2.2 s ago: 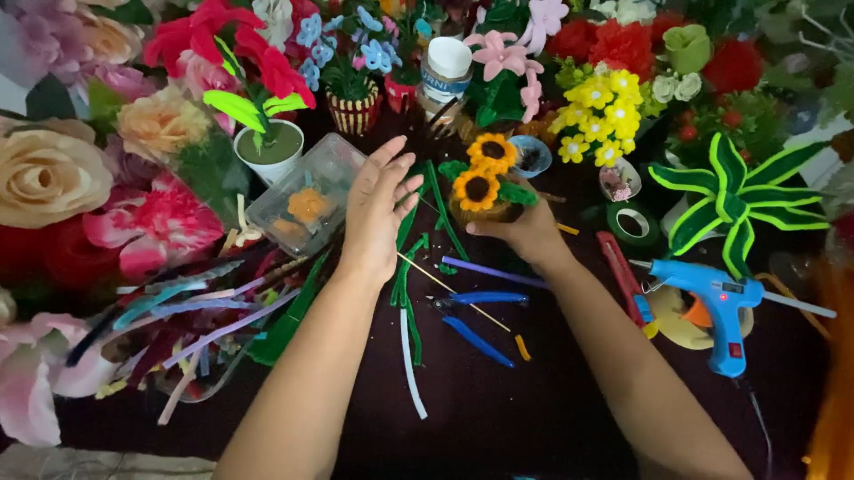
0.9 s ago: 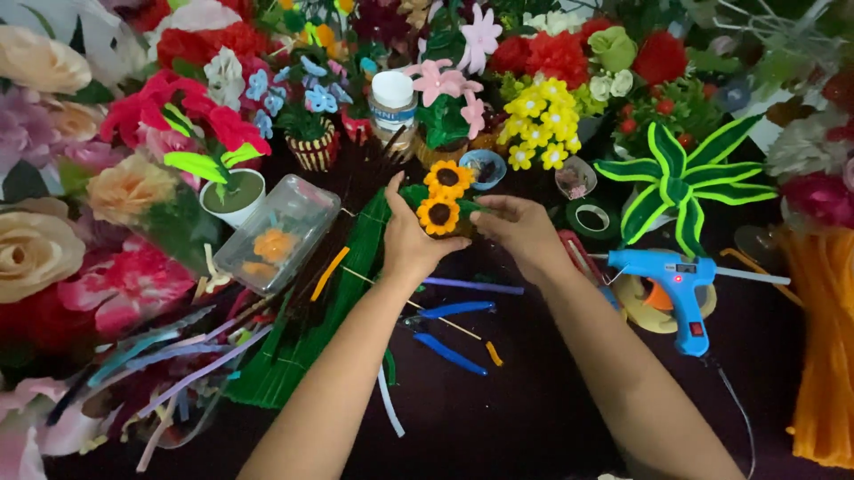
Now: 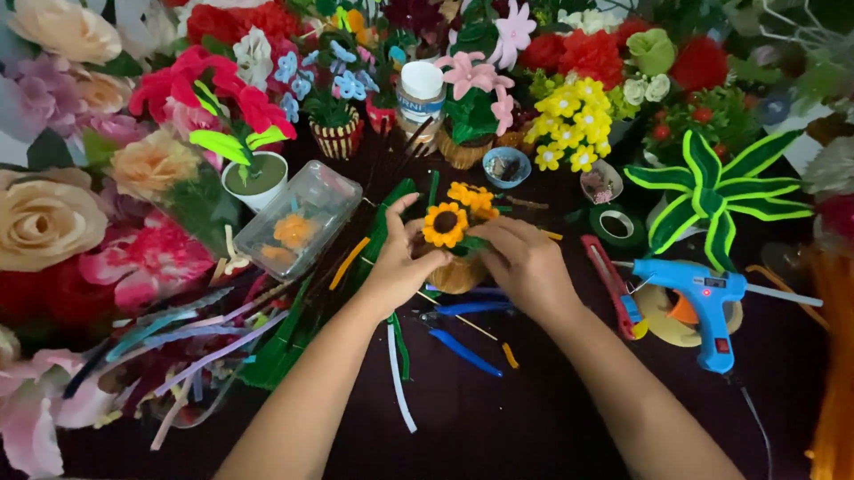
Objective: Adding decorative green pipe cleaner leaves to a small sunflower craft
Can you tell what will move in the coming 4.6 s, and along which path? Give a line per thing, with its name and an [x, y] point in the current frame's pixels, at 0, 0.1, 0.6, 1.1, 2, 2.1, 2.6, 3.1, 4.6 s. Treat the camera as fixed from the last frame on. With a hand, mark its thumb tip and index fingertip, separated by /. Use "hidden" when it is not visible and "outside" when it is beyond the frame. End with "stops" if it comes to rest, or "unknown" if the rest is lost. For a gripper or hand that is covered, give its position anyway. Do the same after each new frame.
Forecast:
left hand: [451, 259]/[417, 200] [447, 257]/[415, 200] [461, 256]/[424, 189] [469, 255]/[425, 185] [453, 260]/[428, 188] [451, 261]/[423, 188] [447, 263]/[422, 191] [446, 261]/[422, 192] [474, 297]/[441, 188]
right hand: [479, 243]/[471, 229] [480, 241]/[472, 228] [483, 239]/[475, 229] [481, 242]/[476, 236] [479, 243]/[468, 245] [481, 240]/[466, 244] [469, 259]/[467, 259] [476, 259]/[470, 254] [464, 294]/[494, 249]

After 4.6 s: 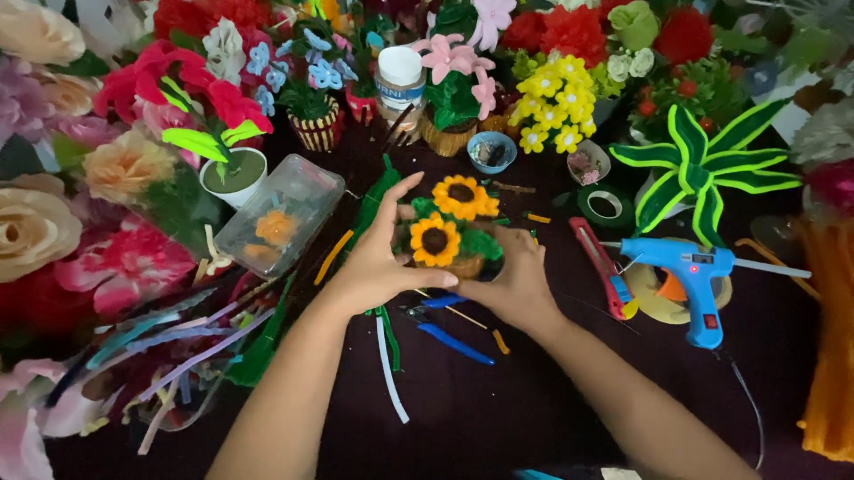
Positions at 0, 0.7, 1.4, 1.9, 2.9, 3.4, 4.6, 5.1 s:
small potted sunflower craft: [451, 232] [498, 228] [487, 238] [497, 233] [488, 230] [446, 222] [455, 228] [446, 221]
left hand: [455, 287]/[419, 178] [397, 197]/[416, 198] [433, 211]/[438, 229] [437, 219]/[445, 243] [411, 201]/[441, 213] [455, 263]/[449, 225] [465, 265]/[462, 228] [457, 256]/[451, 228]
right hand: [450, 285]/[478, 238] [485, 281]/[492, 247] [484, 287]/[483, 263] [482, 284]/[488, 258] [481, 280]/[482, 252] [537, 205]/[511, 223] [510, 230]/[506, 245] [502, 236]/[498, 243]

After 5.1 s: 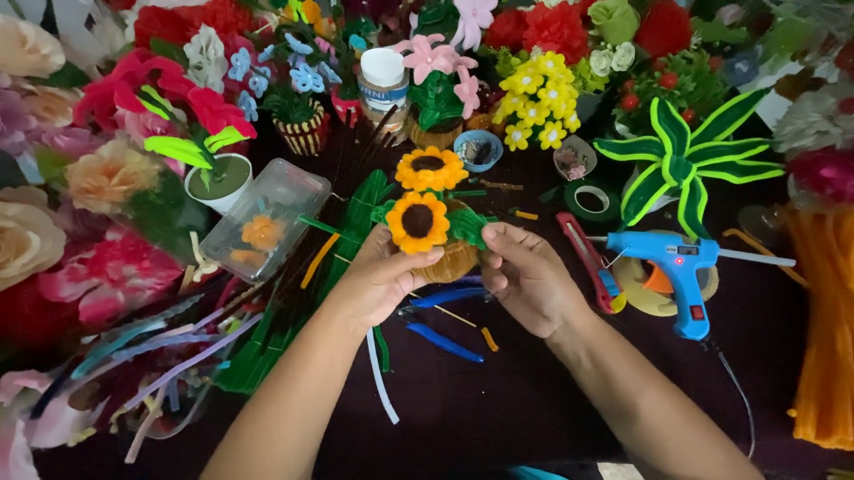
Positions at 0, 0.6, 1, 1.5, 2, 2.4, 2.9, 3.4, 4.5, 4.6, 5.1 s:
small potted sunflower craft: [430, 220] [434, 224] [432, 232] [432, 240] [438, 235] [440, 229] [436, 229] [421, 233] [415, 228] [421, 233] [458, 220]
left hand: [441, 254]/[435, 226] [438, 257]/[436, 226] [428, 258]/[436, 231] [435, 256]/[446, 231] [440, 247]/[460, 243] [437, 251]/[430, 244] [441, 252]/[447, 247] [442, 256]/[448, 226] [436, 257]/[430, 238] [439, 258]/[431, 236] [437, 274]/[432, 189]
right hand: [486, 233]/[482, 240] [498, 238]/[500, 192] [472, 264]/[468, 239] [475, 260]/[465, 243] [467, 235]/[466, 239] [465, 213]/[471, 238] [453, 233]/[463, 232] [464, 255]/[454, 241] [457, 262]/[451, 254] [456, 269]/[460, 230] [449, 289]/[462, 221]

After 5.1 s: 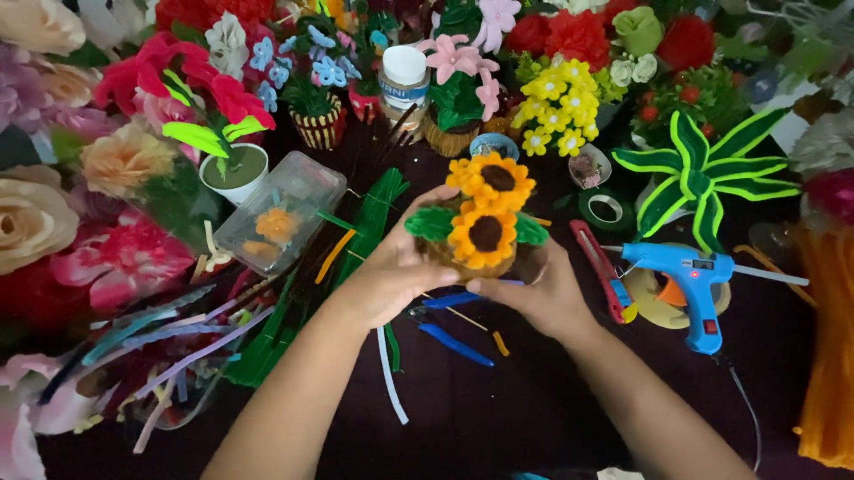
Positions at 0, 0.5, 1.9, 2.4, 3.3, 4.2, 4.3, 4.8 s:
small potted sunflower craft: [482, 221] [482, 225] [463, 176] stops
short green pipe cleaner piece: [350, 227] [350, 227] [350, 227] [350, 227] [274, 245] [333, 183] [334, 193] [398, 197]
left hand: [458, 275]/[455, 190] [429, 206]/[434, 219] [361, 184]/[369, 171] [344, 181]/[363, 174] [173, 174]/[203, 183] [361, 207]/[364, 182] [390, 185]/[391, 164] [393, 172]/[392, 158]
right hand: [465, 291]/[482, 223] [470, 288]/[483, 230] [444, 213]/[492, 182] [492, 223]/[507, 199] [359, 263]/[350, 265] [418, 237]/[412, 233] [423, 240]/[419, 244] [480, 216]/[463, 207]

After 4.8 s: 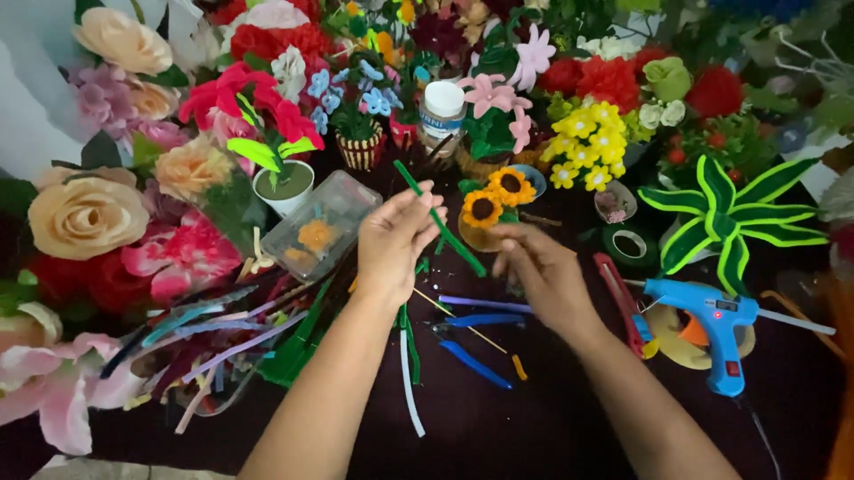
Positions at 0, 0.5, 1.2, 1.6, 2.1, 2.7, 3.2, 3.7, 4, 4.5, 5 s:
short green pipe cleaner piece: [439, 220] [475, 250] [489, 249] [477, 251] [472, 246] [474, 247] [474, 248] [475, 248] [472, 242] [386, 205] [397, 210]
left hand: [429, 198]/[427, 184] [484, 245]/[477, 215] [484, 234]/[494, 227] [477, 232]/[481, 224] [477, 231]/[478, 219] [475, 230]/[475, 222] [473, 230]/[475, 225] [478, 230]/[478, 229] [476, 233]/[473, 233] [381, 186]/[381, 184] [395, 190]/[396, 186]
right hand: [506, 243]/[490, 234] [479, 276]/[464, 268] [483, 259]/[479, 264] [488, 256]/[483, 257] [481, 253]/[466, 280] [483, 251]/[466, 285] [482, 259]/[469, 288] [481, 258]/[475, 293] [482, 261]/[476, 287] [439, 272]/[428, 275] [419, 282]/[421, 286]

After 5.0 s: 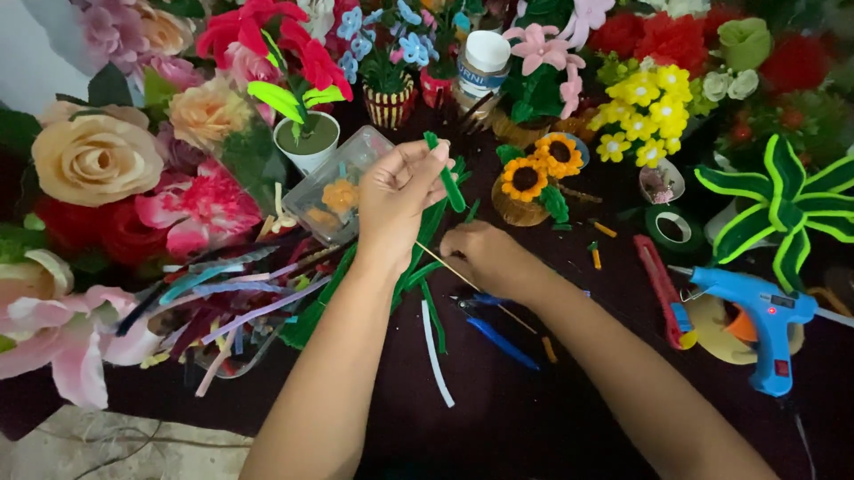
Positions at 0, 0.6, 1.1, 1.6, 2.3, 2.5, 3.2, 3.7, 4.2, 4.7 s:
short green pipe cleaner piece: [446, 173] [465, 192] [497, 215] [493, 212] [487, 229] [480, 263] [491, 259] stops
folded green pipe cleaner piece: [427, 271] [518, 229] [508, 211] [506, 207] [496, 229] [486, 257] [495, 252] stops
left hand: [442, 151]/[441, 147] [470, 175]/[461, 170] [510, 205]/[505, 192] [506, 200]/[502, 185] [484, 178]/[462, 138] [384, 149]/[385, 118] [361, 274]/[369, 302] [368, 279]/[357, 324] [375, 306]/[385, 291] [376, 306]/[390, 290]
right hand: [449, 254]/[451, 258] [537, 254]/[533, 254] [510, 233]/[511, 233] [506, 234]/[506, 228] [505, 241]/[504, 226] [502, 255]/[499, 250] [355, 351]/[354, 347] [355, 356]/[350, 354] [359, 360]/[354, 354] [354, 365]/[348, 359]

